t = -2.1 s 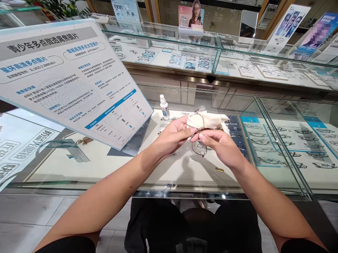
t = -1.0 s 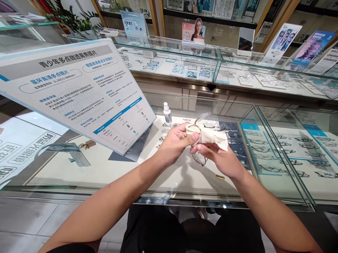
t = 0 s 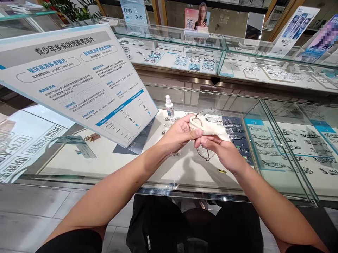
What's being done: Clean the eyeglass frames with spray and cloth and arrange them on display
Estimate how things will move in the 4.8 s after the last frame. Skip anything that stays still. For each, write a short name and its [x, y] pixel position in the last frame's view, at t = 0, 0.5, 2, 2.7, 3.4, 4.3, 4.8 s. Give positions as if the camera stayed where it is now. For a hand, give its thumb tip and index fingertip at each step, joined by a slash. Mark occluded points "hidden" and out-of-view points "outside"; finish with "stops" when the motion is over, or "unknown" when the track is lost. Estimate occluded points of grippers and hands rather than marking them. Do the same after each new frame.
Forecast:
rose-gold round eyeglasses: [201, 138] [205, 137] hidden [202, 120] [207, 124] [210, 121] [202, 131]
cream cleaning cloth: [209, 129] [210, 125] hidden [198, 141] [201, 144] [205, 142] [200, 125]
right hand: [199, 139]/[196, 147] [205, 136]/[200, 143] [206, 148]/[201, 151] [209, 127]/[204, 123] [206, 127]/[204, 130] [211, 122]/[208, 124] [205, 128]/[202, 133]

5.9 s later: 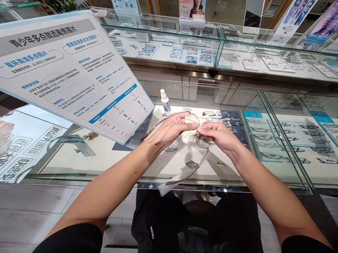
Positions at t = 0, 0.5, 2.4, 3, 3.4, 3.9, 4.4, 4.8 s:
rose-gold round eyeglasses: [197, 131] [199, 128] [201, 124] [197, 130] [197, 132] [200, 128] [191, 136] [196, 124]
cream cleaning cloth: [190, 130] [192, 127] [194, 121] [187, 124] [188, 127] [189, 130] [191, 126] [185, 123]
left hand: [200, 126]/[194, 124] [197, 115]/[195, 119] [193, 113]/[192, 115] [196, 120]/[194, 121] [200, 128]/[195, 122] [196, 120]/[196, 121] [198, 117]/[190, 126] [191, 109]/[190, 116]
right hand: [196, 130]/[198, 135] [200, 125]/[199, 131] [209, 116]/[205, 120] [199, 130]/[198, 132] [197, 131]/[199, 136] [201, 126]/[200, 130] [192, 135]/[190, 140] [200, 127]/[200, 131]

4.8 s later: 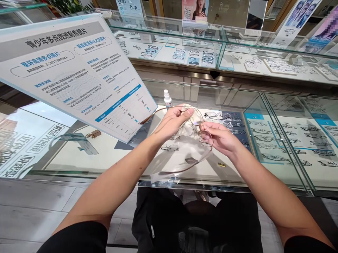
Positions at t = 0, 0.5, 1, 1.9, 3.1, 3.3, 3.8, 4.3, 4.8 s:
rose-gold round eyeglasses: [199, 124] [209, 119] [222, 108] [221, 109] [211, 99] [211, 100] outside hidden hidden
cream cleaning cloth: [189, 122] [174, 106] [181, 118] [171, 120] stops
left hand: [194, 109]/[193, 116] [178, 101]/[177, 106] [186, 119]/[186, 115] [203, 125]/[203, 121] [184, 97]/[188, 98] [185, 103]/[187, 97] outside unknown
right hand: [202, 127]/[203, 131] [212, 121]/[214, 125] [223, 111]/[223, 113] [224, 107]/[222, 109] [233, 109]/[228, 104] [233, 109]/[229, 103] outside unknown

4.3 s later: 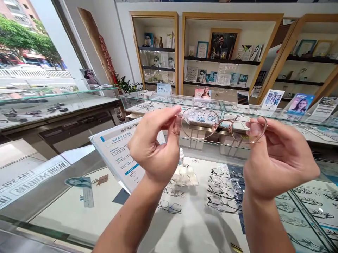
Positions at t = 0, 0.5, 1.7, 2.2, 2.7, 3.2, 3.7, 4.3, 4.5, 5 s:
rose-gold round eyeglasses: [224, 125] [222, 120] [222, 119] [219, 116] [211, 119] [207, 120] [203, 130] [211, 127] [214, 123] [208, 125]
left hand: [180, 121]/[181, 109] [183, 117]/[184, 108] [187, 118]/[191, 111] [187, 114]/[194, 108] [185, 110]/[189, 107] [184, 108]/[188, 108] [201, 119]/[201, 120] [203, 122]/[197, 124] [219, 134]/[213, 138] [219, 132]/[211, 131]
right hand: [252, 125]/[265, 118] [252, 127]/[263, 119] [254, 119]/[248, 115] [252, 120]/[245, 115] [241, 119]/[234, 117] [232, 121]/[227, 118] [211, 136]/[209, 131] [211, 135]/[209, 132] [214, 131]/[214, 127] [213, 133]/[211, 126]

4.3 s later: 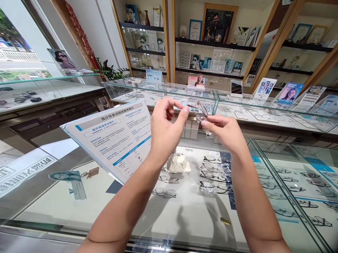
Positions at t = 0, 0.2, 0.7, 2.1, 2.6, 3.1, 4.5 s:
rose-gold round eyeglasses: [201, 114] [203, 109] [198, 112] [231, 200] [227, 201] [218, 201] [218, 201]
dark thin-rimmed eyeglasses: [214, 188] [214, 188] [214, 188] [214, 188] [214, 188] [214, 188] [222, 163]
left hand: [192, 108]/[186, 110] [209, 121]/[203, 125] [208, 119]/[202, 118] [228, 204]/[219, 202] [215, 201]/[213, 207] [217, 186]/[214, 190] [232, 169]/[229, 172]
right hand: [201, 122]/[199, 120] [205, 118]/[205, 114] [204, 120]/[201, 113] [247, 149]/[248, 146] [245, 148]/[248, 147] [244, 149]/[247, 147] [245, 151]/[245, 147]

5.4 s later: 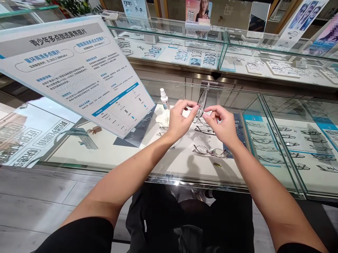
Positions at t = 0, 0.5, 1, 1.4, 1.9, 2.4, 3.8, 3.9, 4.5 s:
small white spray bottle: [165, 100] [165, 100] [165, 100] [165, 100] [165, 100] [165, 100] [164, 93] [172, 93] [189, 114]
dark thin-rimmed eyeglasses: [202, 103] [204, 102] [202, 105] [211, 100] [206, 85] [204, 105] [219, 101] [220, 97] [204, 106]
left hand: [198, 107]/[197, 109] [200, 107]/[199, 110] [200, 108]/[198, 112] [200, 106]/[198, 110] [193, 99]/[189, 101] [204, 111]/[200, 111] [176, 91]/[170, 90] [182, 91]/[178, 93] [186, 95]/[193, 121]
right hand: [203, 116]/[204, 114] [209, 112]/[210, 115] [224, 103]/[225, 101] [215, 107]/[217, 115] [209, 108]/[211, 116] [201, 117]/[203, 109] [217, 107]/[210, 109] [217, 107]/[210, 110] [206, 115]/[199, 122]

